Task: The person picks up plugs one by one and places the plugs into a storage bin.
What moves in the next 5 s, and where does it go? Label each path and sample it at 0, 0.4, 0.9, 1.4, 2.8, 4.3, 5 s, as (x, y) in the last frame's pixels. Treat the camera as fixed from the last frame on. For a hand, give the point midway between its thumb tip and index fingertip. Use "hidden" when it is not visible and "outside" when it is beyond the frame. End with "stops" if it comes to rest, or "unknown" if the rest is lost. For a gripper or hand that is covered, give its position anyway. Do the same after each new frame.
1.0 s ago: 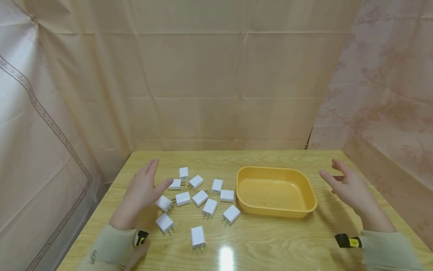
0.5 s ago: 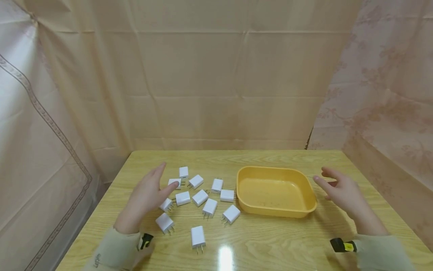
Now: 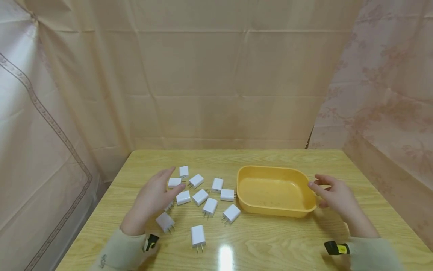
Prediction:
white plug adapter: (169, 205) hidden hidden hidden (167, 202) (165, 197) (181, 191)
left hand: (180, 176) (184, 177) (184, 178) (178, 184) (169, 201) (169, 194) (184, 188)

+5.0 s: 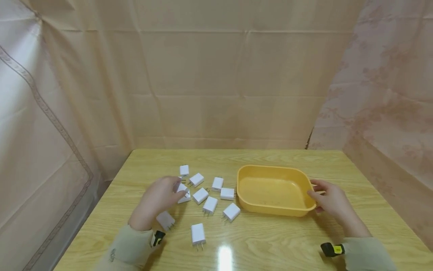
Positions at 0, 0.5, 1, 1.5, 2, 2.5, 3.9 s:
white plug adapter: (181, 189) (199, 186) (216, 182) (228, 180) (240, 179) (251, 178) (257, 192)
left hand: (185, 187) (202, 184) (218, 181) (230, 177) (241, 180) (251, 180) (256, 187)

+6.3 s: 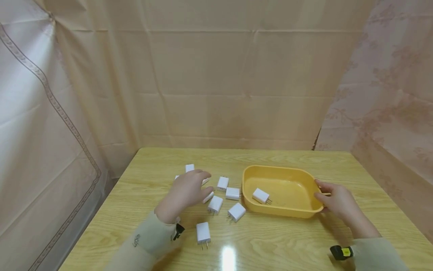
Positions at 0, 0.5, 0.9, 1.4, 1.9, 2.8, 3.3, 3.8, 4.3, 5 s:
left hand: (213, 183) (200, 186) (192, 189) (186, 192) (182, 198) (178, 213) (177, 217) stops

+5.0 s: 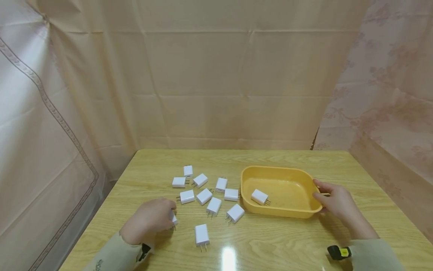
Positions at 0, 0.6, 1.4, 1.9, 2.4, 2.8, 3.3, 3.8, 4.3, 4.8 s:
white plug adapter: (173, 220) (171, 217) (178, 209) (185, 205) (193, 202) (198, 200) (212, 196) (225, 189) (235, 185) (248, 186)
left hand: (174, 219) (172, 215) (179, 210) (186, 204) (193, 202) (196, 202) (209, 196) (223, 191) (237, 184) (248, 187)

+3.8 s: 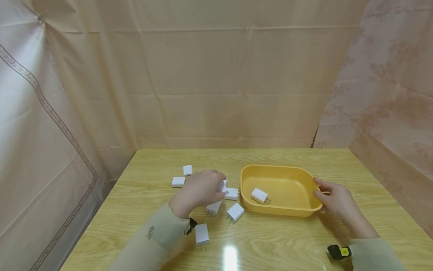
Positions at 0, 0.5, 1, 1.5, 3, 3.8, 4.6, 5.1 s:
white plug adapter: (224, 189) (235, 185) (247, 185) (250, 188) (257, 194) (253, 198) stops
left hand: (222, 191) (237, 183) (247, 186) (249, 189) (258, 193) (253, 188) (228, 184) (214, 183)

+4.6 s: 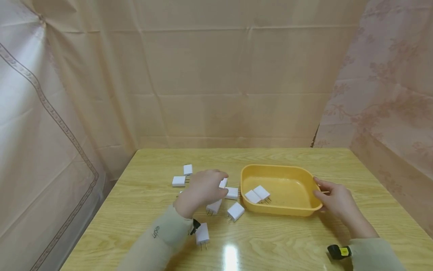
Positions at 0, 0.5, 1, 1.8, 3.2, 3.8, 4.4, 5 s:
left hand: (228, 183) (214, 182) (200, 179) (195, 187) (190, 196) (189, 196) (190, 193) (193, 191)

